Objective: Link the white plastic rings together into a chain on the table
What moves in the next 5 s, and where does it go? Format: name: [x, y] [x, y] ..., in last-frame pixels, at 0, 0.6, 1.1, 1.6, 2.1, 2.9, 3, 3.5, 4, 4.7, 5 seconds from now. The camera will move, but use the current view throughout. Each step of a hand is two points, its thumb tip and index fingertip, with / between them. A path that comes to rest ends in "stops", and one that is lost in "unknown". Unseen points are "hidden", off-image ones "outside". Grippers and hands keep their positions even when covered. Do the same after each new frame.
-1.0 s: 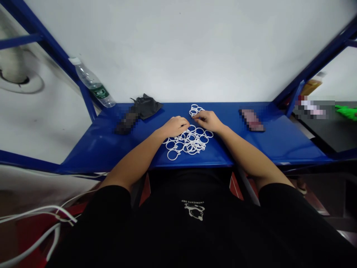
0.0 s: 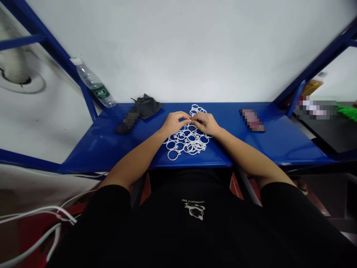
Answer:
white plastic ring: [190, 121] [198, 113] [203, 112] hidden hidden hidden hidden hidden hidden hidden hidden
white plastic ring: [192, 129] [192, 129] [191, 127] [188, 124] [189, 119] [191, 122] [192, 120] [193, 111] hidden hidden hidden
white plastic ring: hidden hidden hidden hidden [186, 131] [186, 131] [186, 131] [185, 130] [186, 121] [191, 123] [190, 123]
left hand: [191, 120]/[190, 121] [189, 123]/[189, 121] [191, 128]/[189, 130] [187, 127]/[187, 127] [189, 120]/[187, 122] [189, 119]/[190, 121] [188, 119]/[190, 118] [186, 129]/[185, 129] [185, 119]/[187, 114] [189, 120]/[190, 119] [189, 119]/[189, 120]
right hand: [191, 121]/[189, 122] [201, 114]/[199, 114] [205, 118]/[207, 119] [197, 119]/[195, 119] [192, 123]/[191, 121] [191, 119]/[190, 120] [192, 117]/[190, 117] [197, 117]/[194, 115] [188, 127]/[184, 123] [191, 119]/[188, 118] [190, 119]/[189, 119]

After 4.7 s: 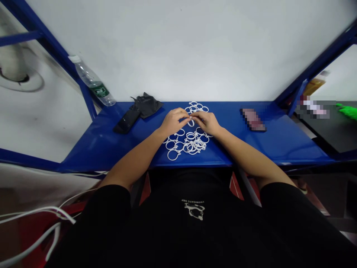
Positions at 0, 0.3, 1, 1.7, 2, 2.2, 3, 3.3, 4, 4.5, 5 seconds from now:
white plastic ring: [191, 122] [190, 122] [191, 114] [189, 117] [189, 117] [189, 117] [189, 117] [189, 117] [189, 117] hidden hidden
white plastic ring: [180, 132] [180, 132] [180, 132] [183, 128] [187, 121] [188, 119] [189, 122] [198, 114] hidden hidden hidden
white plastic ring: hidden hidden [190, 135] [190, 135] [190, 135] [190, 135] [190, 135] [190, 135] [189, 135] [188, 121] [188, 124]
left hand: [189, 119]/[190, 119] [189, 119]/[189, 119] [187, 119]/[190, 116] [181, 125]/[182, 125] [182, 121]/[186, 116] [185, 121]/[189, 115] [188, 120]/[190, 119] [189, 124]/[190, 119] [186, 131]/[188, 133] [184, 119]/[187, 118] [191, 122]/[190, 122]
right hand: [192, 118]/[188, 117] [191, 118]/[189, 118] [192, 116]/[191, 117] [195, 121]/[192, 120] [187, 128]/[183, 123] [189, 123]/[184, 121] [190, 119]/[187, 121] [195, 115]/[191, 112] [196, 119]/[191, 117] [192, 119]/[189, 116] [191, 121]/[190, 122]

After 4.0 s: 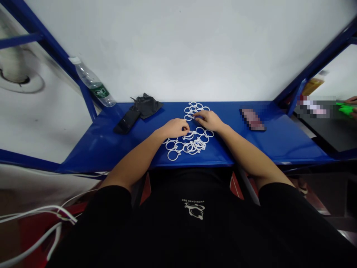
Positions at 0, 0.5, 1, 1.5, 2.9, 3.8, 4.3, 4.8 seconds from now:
white plastic ring: [189, 135] [187, 121] [188, 125] [192, 118] [193, 120] stops
white plastic ring: hidden [187, 136] [187, 136] [187, 136] [186, 119] [189, 115] stops
left hand: [186, 131]/[188, 133] [184, 119]/[187, 118] [191, 122]/[190, 123] [189, 124]/[189, 121] [180, 119]/[185, 115] [188, 122]/[190, 113] [188, 127]/[191, 123] [188, 130]/[190, 128]
right hand: [196, 119]/[191, 117] [192, 119]/[188, 117] [190, 121]/[190, 122] [196, 116]/[196, 117] [188, 125]/[185, 118] [194, 115]/[191, 115] [199, 122]/[199, 121] [195, 129]/[192, 130]

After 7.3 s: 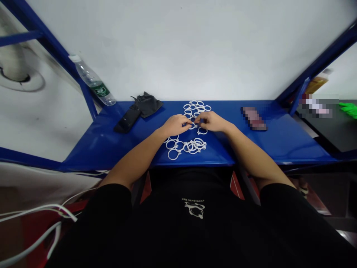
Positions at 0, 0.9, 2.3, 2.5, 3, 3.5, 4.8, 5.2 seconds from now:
white plastic ring: [202, 130] [202, 130] [193, 122] [193, 121] [200, 113] hidden hidden hidden
white plastic ring: hidden hidden hidden hidden [174, 127] [178, 125] [189, 122] [200, 113]
left hand: [190, 125]/[193, 125] [191, 122]/[192, 123] [190, 121]/[189, 125] [190, 121]/[188, 125] [174, 131]/[180, 129] [174, 125]/[176, 123] [192, 119]/[191, 120] [180, 135]/[181, 130]
right hand: [200, 125]/[195, 125] [193, 121]/[193, 122] [191, 121]/[191, 122] [190, 121]/[191, 122] [202, 111]/[199, 109] [197, 116]/[195, 116] [192, 118]/[191, 120] [198, 112]/[195, 111]

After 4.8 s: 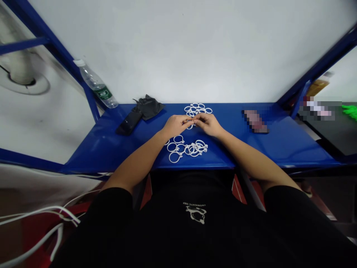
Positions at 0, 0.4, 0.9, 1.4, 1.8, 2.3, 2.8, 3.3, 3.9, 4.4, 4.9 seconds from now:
white plastic ring: [190, 124] [201, 115] hidden hidden hidden hidden hidden hidden hidden hidden hidden
white plastic ring: [178, 138] [178, 138] [188, 125] [189, 125] [190, 120] hidden hidden hidden hidden hidden hidden
white plastic ring: [166, 141] [166, 141] [166, 141] [166, 141] [166, 141] [172, 129] [190, 128] [191, 123] [193, 117] [196, 119] hidden
white plastic ring: hidden hidden hidden hidden [200, 143] [200, 143] [200, 143] [200, 143] [200, 143] [200, 143] [200, 136]
left hand: [193, 122]/[193, 122] [181, 138]/[182, 133] [185, 121]/[186, 121] [190, 123]/[190, 122] [184, 124]/[184, 120] [173, 130]/[175, 129] [190, 125]/[192, 126] [188, 127]/[194, 125] [189, 123]/[194, 116] [188, 123]/[191, 119] [196, 141]/[194, 137]
right hand: [193, 121]/[192, 122] [199, 115]/[196, 114] [192, 124]/[189, 123] [192, 124]/[190, 124] [195, 119]/[193, 119] [195, 121]/[192, 120] [192, 123]/[190, 124] [192, 124]/[192, 124] [194, 123]/[193, 122] [199, 118]/[197, 119] [199, 136]/[199, 137]

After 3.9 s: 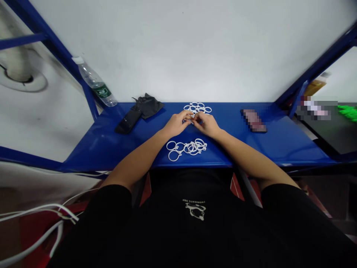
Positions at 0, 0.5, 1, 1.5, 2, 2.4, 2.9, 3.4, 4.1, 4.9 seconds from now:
white plastic ring: [199, 142] [199, 142] [199, 135] [191, 126] [189, 123] [190, 122] [197, 113] hidden hidden hidden
white plastic ring: hidden hidden hidden [198, 145] [198, 145] [198, 145] [198, 145] [198, 145] [193, 118] [193, 119]
left hand: [188, 122]/[193, 115] [187, 122]/[190, 118] [195, 140]/[193, 136] [188, 123]/[186, 126] [186, 121]/[184, 124] [191, 121]/[192, 118] [191, 124]/[193, 120] [200, 151]/[201, 148] [192, 121]/[190, 123] [190, 121]/[190, 122]
right hand: [193, 121]/[192, 121] [198, 117]/[196, 118] [198, 135]/[198, 135] [195, 124]/[192, 124] [192, 123]/[191, 123] [193, 122]/[193, 123] [199, 114]/[196, 110] [198, 117]/[196, 117] [197, 117]/[195, 118] [193, 120]/[191, 121]

